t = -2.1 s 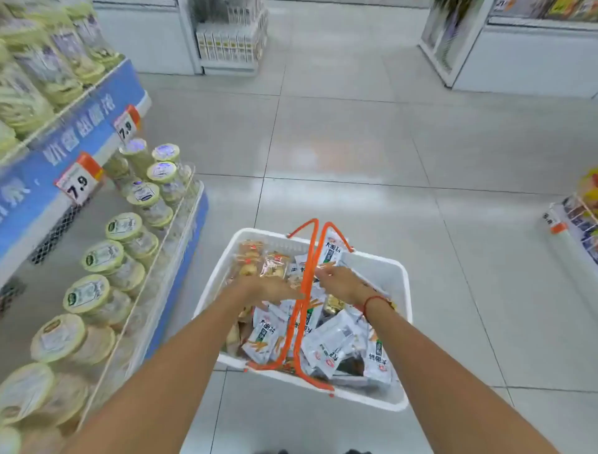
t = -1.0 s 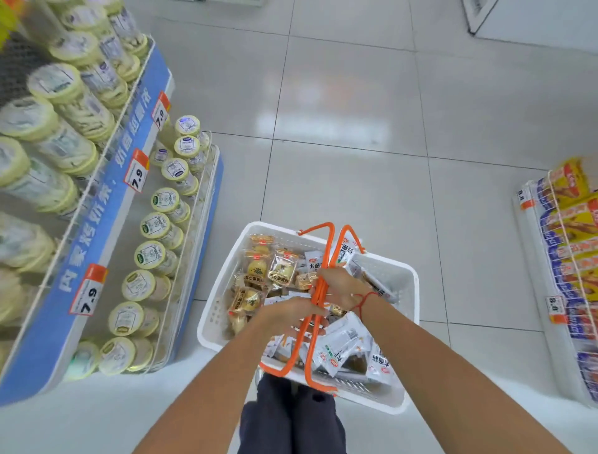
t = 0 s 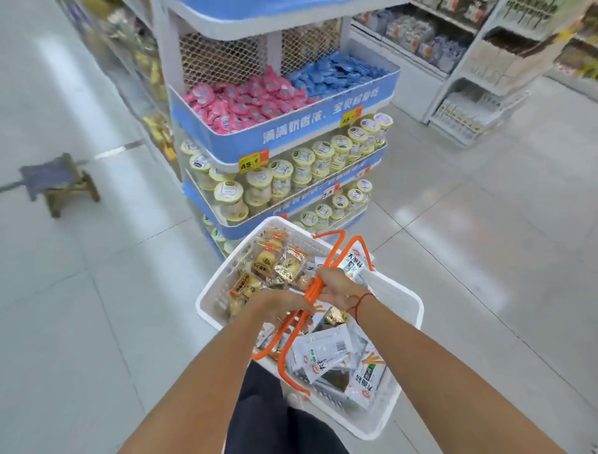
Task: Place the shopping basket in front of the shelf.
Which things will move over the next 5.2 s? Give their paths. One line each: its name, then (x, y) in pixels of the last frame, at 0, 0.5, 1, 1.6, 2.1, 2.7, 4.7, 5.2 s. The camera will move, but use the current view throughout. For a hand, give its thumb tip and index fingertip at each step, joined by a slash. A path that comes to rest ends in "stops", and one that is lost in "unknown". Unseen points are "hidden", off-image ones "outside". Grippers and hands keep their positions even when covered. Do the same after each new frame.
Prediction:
white shopping basket with orange handles: (310, 323) (183, 375) (69, 365) (30, 252) (5, 191) (8, 143) (32, 93) (64, 115)
left hand: (313, 314)/(305, 320) (173, 361)/(177, 368) (39, 339)/(57, 343) outside outside outside unknown
right hand: (316, 280)/(312, 280) (161, 326)/(155, 329) (21, 313)/(16, 318) outside outside outside (31, 72)/(28, 65) (57, 94)/(61, 93)

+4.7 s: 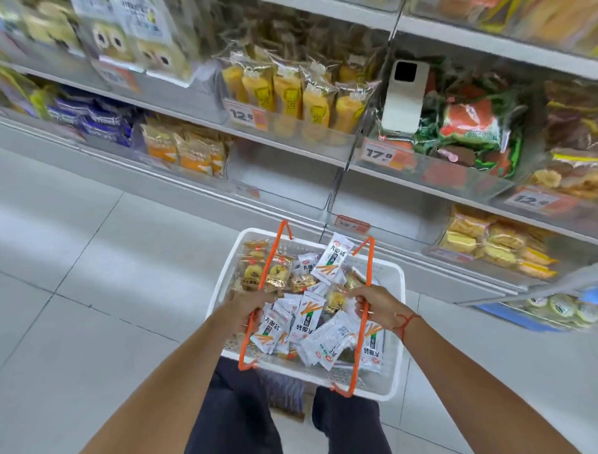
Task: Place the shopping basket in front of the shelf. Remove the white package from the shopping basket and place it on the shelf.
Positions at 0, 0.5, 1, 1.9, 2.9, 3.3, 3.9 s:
white shopping basket with orange handles: (306, 312) (281, 293) (290, 281) (297, 285) (293, 282) stops
white snack packet: (333, 257) (333, 257) (333, 257) (333, 257) (333, 257) (309, 258) (313, 249)
right hand: (346, 294)/(354, 288) (319, 284)/(320, 278) (324, 279)/(326, 273) (353, 288)/(360, 282) (312, 264)/(313, 262) (312, 257)/(317, 264) (315, 253)/(316, 246)

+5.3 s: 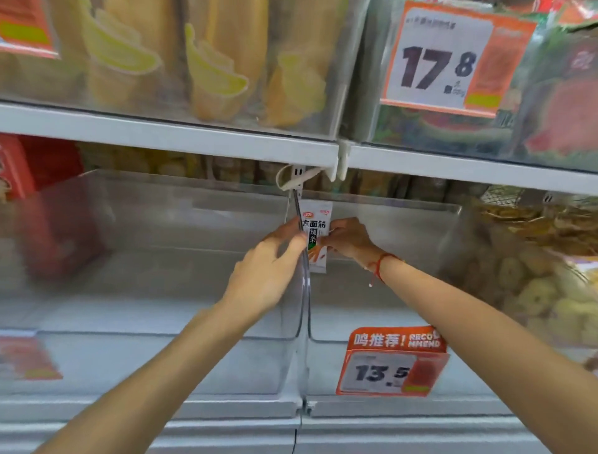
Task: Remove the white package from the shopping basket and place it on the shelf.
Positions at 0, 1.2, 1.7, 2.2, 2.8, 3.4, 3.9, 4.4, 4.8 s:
white snack packet: outside outside outside outside outside outside (397, 348) (331, 242) (315, 238)
left hand: (304, 228)/(311, 220) (288, 247)/(292, 237) outside outside outside outside (256, 251)/(271, 260) (314, 241)/(309, 231) (311, 241)/(307, 234)
right hand: (315, 241)/(318, 237) (354, 261)/(360, 270) outside outside outside outside (392, 336)/(369, 348) (331, 253)/(329, 239) (317, 242)/(321, 235)

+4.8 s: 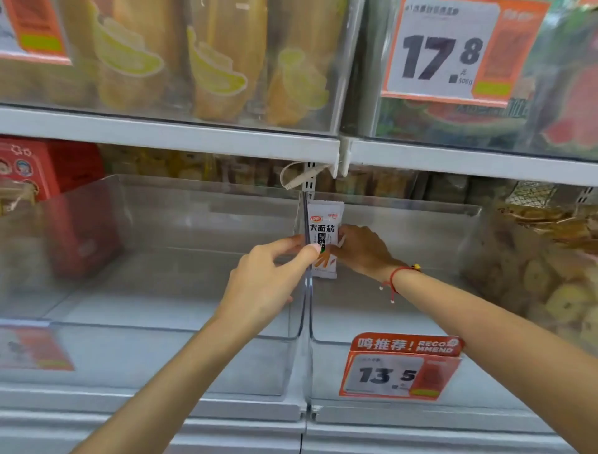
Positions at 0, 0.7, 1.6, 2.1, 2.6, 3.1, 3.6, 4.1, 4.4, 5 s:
white snack packet: outside outside outside outside outside (306, 413) (354, 249) (327, 239) (325, 238) (325, 244)
left hand: (315, 240)/(312, 233) (320, 240)/(311, 231) outside outside outside (274, 312)/(278, 323) (312, 244)/(317, 236) (317, 252)/(314, 238) (315, 252)/(316, 233) (317, 258)/(305, 253)
right hand: (326, 243)/(331, 236) (339, 238)/(354, 239) outside outside outside (321, 347)/(309, 352) (359, 248)/(359, 246) (327, 242)/(339, 235) (325, 252)/(334, 243) (355, 279)/(354, 281)

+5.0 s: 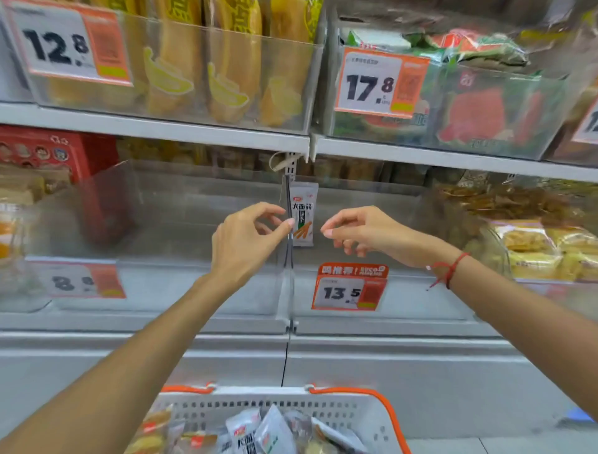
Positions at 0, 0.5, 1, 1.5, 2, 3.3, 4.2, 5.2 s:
white snack packet: outside outside outside outside (267, 428) (306, 212) stops
left hand: (296, 216)/(288, 214) (253, 369)/(257, 368) outside outside (263, 414)/(264, 401) (298, 215)/(294, 202) (308, 225)/(294, 206) (267, 452)/(271, 424)
right hand: (321, 230)/(320, 232) (308, 347)/(303, 346) outside outside (281, 410)/(272, 417) (310, 215)/(311, 211) (323, 221)/(324, 215) outside

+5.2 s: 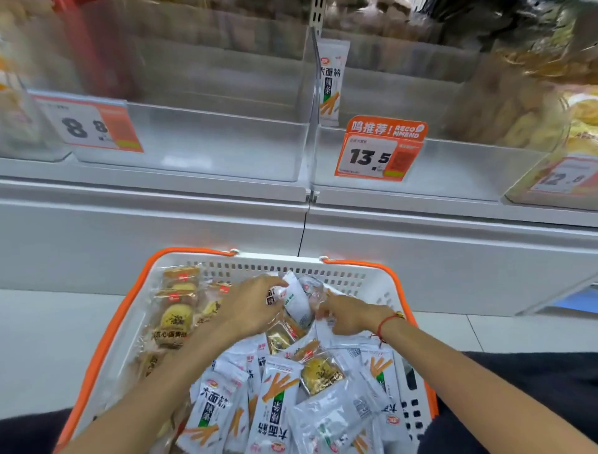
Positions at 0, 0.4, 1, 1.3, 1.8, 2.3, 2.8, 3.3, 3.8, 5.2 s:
white snack packet: hidden hidden (289, 240) (271, 190) (309, 130) (390, 64) (330, 85) stops
left hand: (285, 298)/(289, 281) (282, 325)/(285, 306) (284, 233)/(287, 229) (271, 202)/(271, 201) (301, 130)/(303, 128) (325, 52)/(323, 54) (320, 53)/(329, 45) (322, 51)/(327, 49) (321, 47)/(311, 53) (281, 287)/(269, 297)
right hand: (335, 327)/(316, 314) (331, 331)/(312, 319) (300, 241)/(294, 228) (309, 212)/(304, 202) (322, 107)/(318, 107) (396, 68)/(390, 73) (329, 93)/(334, 93) (331, 98)/(336, 106) (374, 60)/(374, 60) (291, 311)/(291, 295)

